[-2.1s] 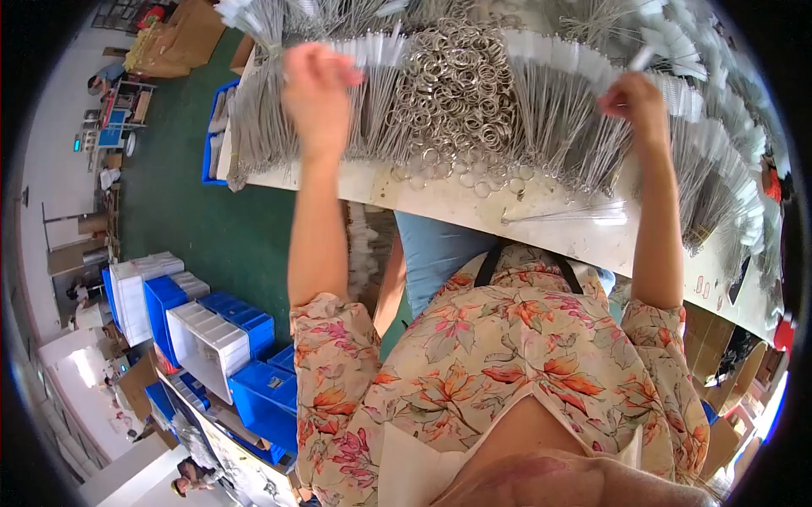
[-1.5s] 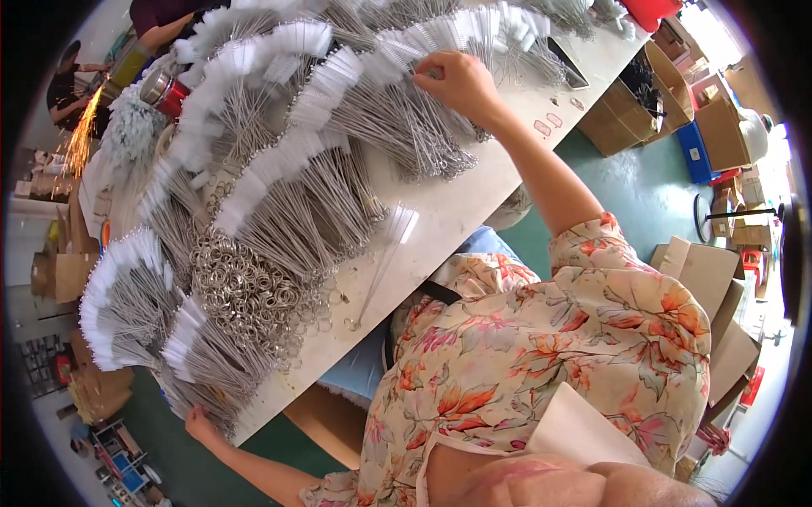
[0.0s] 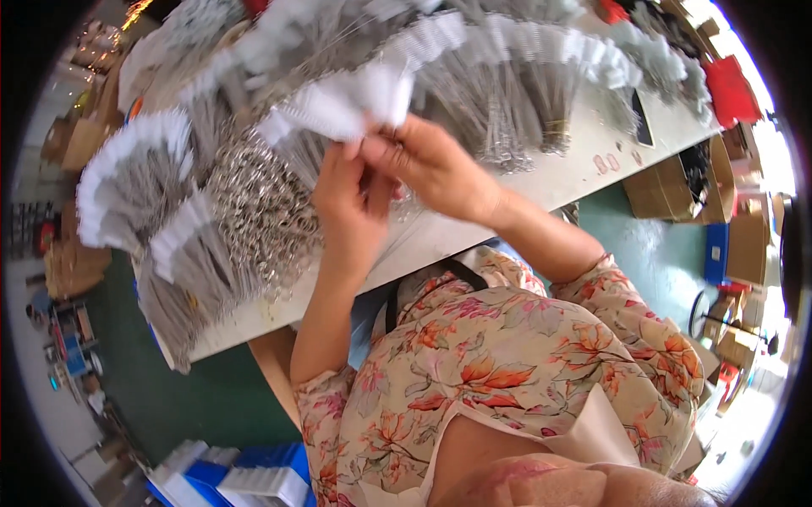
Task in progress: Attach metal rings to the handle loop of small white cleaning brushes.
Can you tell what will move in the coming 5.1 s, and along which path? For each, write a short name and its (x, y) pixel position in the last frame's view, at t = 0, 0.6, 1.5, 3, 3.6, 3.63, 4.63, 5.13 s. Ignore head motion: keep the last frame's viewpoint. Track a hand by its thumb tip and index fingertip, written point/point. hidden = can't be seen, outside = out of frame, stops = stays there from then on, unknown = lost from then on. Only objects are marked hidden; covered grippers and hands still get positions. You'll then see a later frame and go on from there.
white brushes on a metal ring: (415, 229) (415, 229) (422, 219) (335, 245) (335, 230) (334, 230) (247, 224) (233, 278)
bunch of small white brushes: (362, 114) (355, 183) (560, 186) (356, 243) (356, 232) (356, 232) (245, 229) (224, 298)
left hand: (377, 160)/(376, 130) (358, 235)/(262, 191) (359, 270)/(353, 269) (313, 248)/(296, 212) (295, 229)/(304, 218) (297, 229)/(302, 218) (164, 202)/(177, 185) (146, 270)/(157, 250)
right hand: (364, 157)/(348, 146) (377, 168)/(364, 183) (487, 217)/(482, 212) (339, 244)/(340, 243) (342, 228)/(335, 229) (340, 229)/(333, 230) (221, 175)/(222, 171) (174, 269)/(178, 263)

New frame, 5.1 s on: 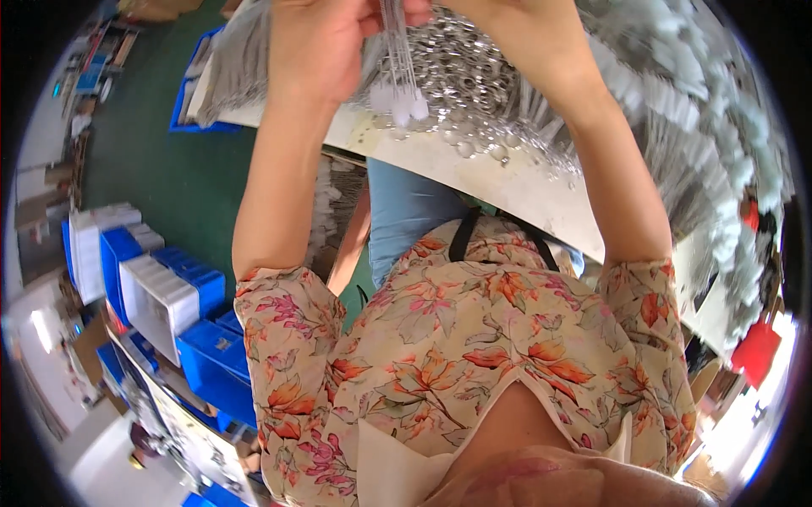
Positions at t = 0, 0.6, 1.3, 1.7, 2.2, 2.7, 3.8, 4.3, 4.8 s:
white brushes on a metal ring: (398, 63) (276, 208) hidden hidden hidden hidden hidden hidden hidden
bunch of small white brushes: (398, 63) (276, 208) hidden hidden hidden hidden hidden hidden hidden
left hand: outside (346, 191)/(343, 185) (233, 163)/(228, 156) outside outside outside unknown
right hand: outside (437, 164)/(431, 172) (522, 131)/(508, 133) (664, 58)/(655, 55) outside/(623, 7) (753, 122)/(752, 120) (690, 81)/(691, 78) (735, 78)/(735, 82) unknown

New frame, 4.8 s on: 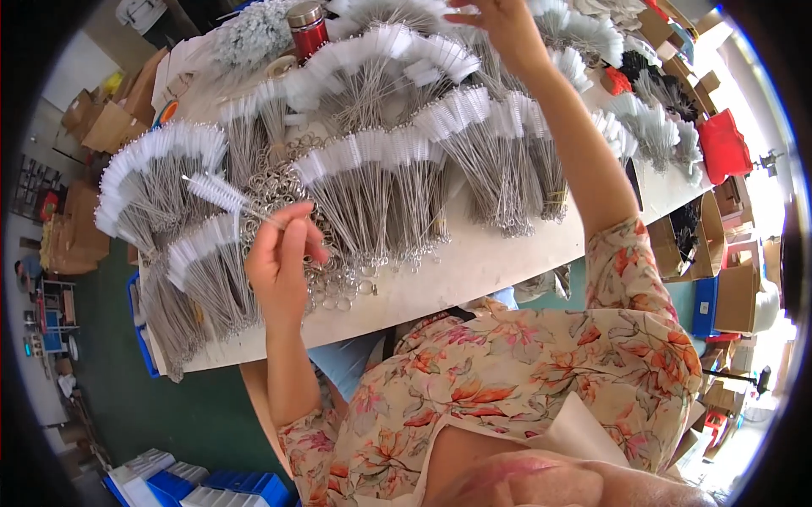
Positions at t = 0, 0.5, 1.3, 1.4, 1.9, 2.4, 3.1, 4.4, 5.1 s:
bunch of white cleaning brushes: (244, 207) (333, 287) (398, 336) (413, 339) (421, 277) (404, 298) (400, 300) (386, 301) (380, 298)
metal split ring: hidden hidden hidden hidden (335, 300) (350, 296) (353, 304) (358, 299) (359, 293)
left hand: (300, 219)/(313, 205) (343, 236)/(331, 228) (394, 344)/(385, 329) (404, 345)/(396, 335) (338, 300)/(336, 296) (342, 292)/(341, 278) (353, 309)/(342, 282) (357, 309)/(343, 278) (353, 300)/(344, 269)
right hand: outside (364, 199)/(348, 209) (394, 329)/(403, 341) (405, 334)/(415, 345) (393, 285)/(390, 281) (367, 318)/(360, 310) (379, 309)/(374, 302) (374, 303)/(373, 297) (372, 291)/(368, 290)

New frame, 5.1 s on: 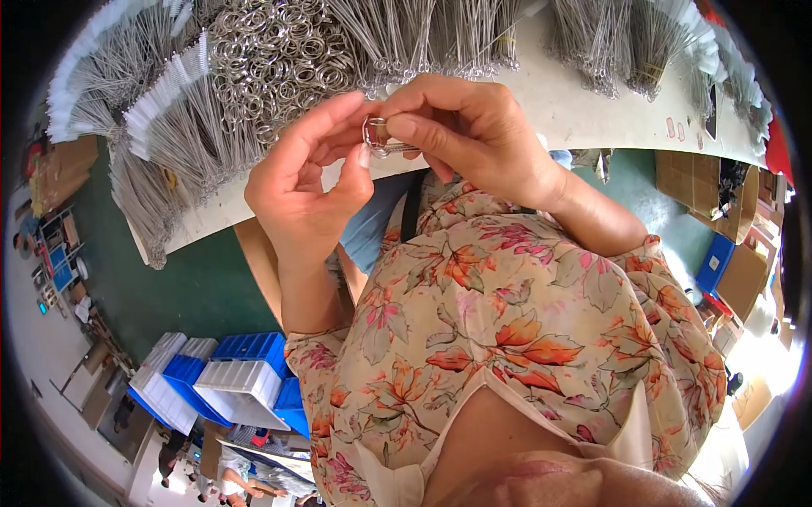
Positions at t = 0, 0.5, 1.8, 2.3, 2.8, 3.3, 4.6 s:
bunch of white cleaning brushes: (406, 142) (422, 133) (460, 131) stops
metal split ring: (374, 133) (368, 124) (392, 157) (392, 157) (392, 157) (392, 157) hidden
bunch of small white brushes: hidden hidden hidden outside (722, 48) (701, 31) (396, 97)
left hand: (363, 145)/(349, 93) (359, 132)/(350, 86) (136, 176)/(139, 183) (136, 184)/(138, 192) (81, 183)/(82, 172) (134, 118)/(159, 100) (448, 133)/outside

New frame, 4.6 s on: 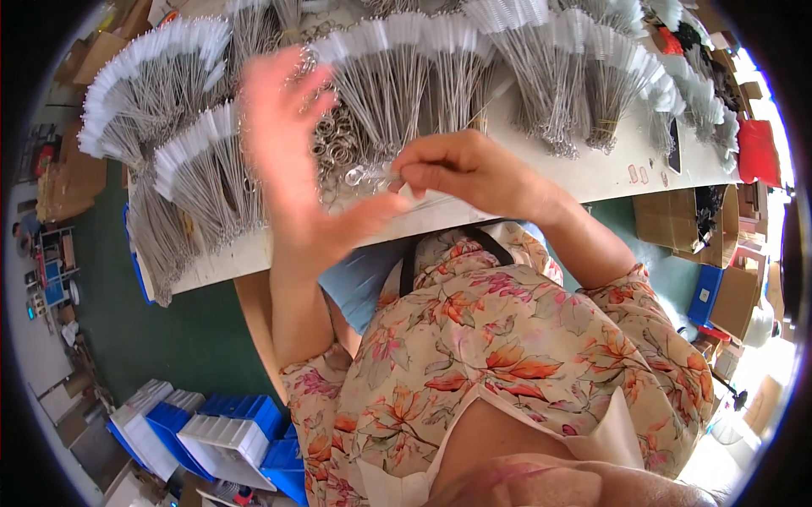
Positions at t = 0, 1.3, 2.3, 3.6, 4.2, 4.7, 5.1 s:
bunch of white cleaning brushes: (425, 205) (371, 228) (386, 228) (347, 240) (277, 261) (290, 329) hidden
metal split ring: hidden (368, 223) (364, 193) (341, 213) (246, 230) hidden hidden
bunch of small white brushes: (387, 177) (434, 218) (404, 209) (372, 206) (274, 265) (289, 330) hidden
left hand: (422, 203)/(314, 69) (356, 226)/(363, 209) (350, 203)/(356, 163) (330, 196)/(336, 183) (207, 239)/(224, 220) (297, 292)/(299, 293) (360, 361)/(361, 360)
right hand: (411, 165)/(401, 175) (403, 231)/(397, 226) (393, 205)/(388, 197) (377, 197)/(367, 196) (319, 227)/(310, 217) (398, 220)/(397, 217) (400, 213)/(399, 210)

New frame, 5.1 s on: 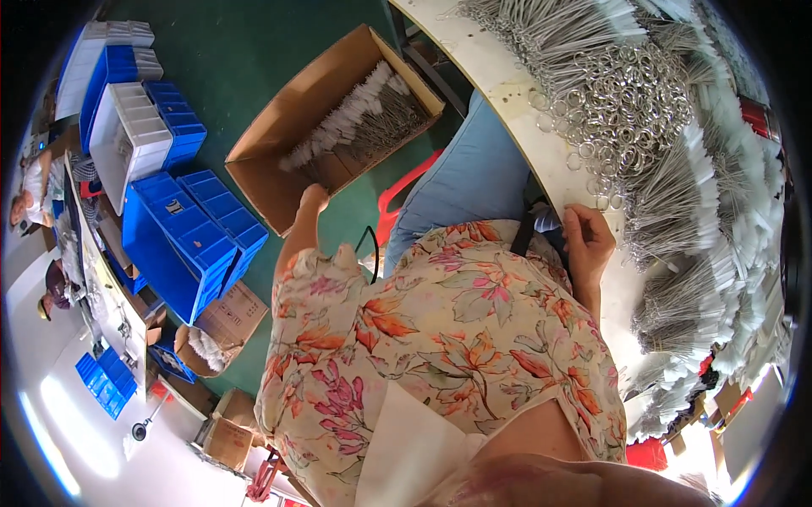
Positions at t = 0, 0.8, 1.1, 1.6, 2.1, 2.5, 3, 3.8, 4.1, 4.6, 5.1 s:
bunch of white cleaning brushes: hidden hidden hidden outside hidden hidden outside (653, 253) (671, 297) (580, 271) (621, 256)
metal split ring: hidden hidden hidden hidden hidden hidden hidden hidden hidden (587, 165) (592, 189)
right hand: (570, 212)/(570, 209) (716, 270)/(717, 262) (756, 197)/(752, 195) (744, 156)/(742, 160) (756, 299)/(756, 297) (751, 275)/(752, 275) (749, 294)/(746, 295) (728, 272)/(724, 246) (685, 288)/(678, 279) (583, 277)/(576, 271) (622, 259)/(618, 251)

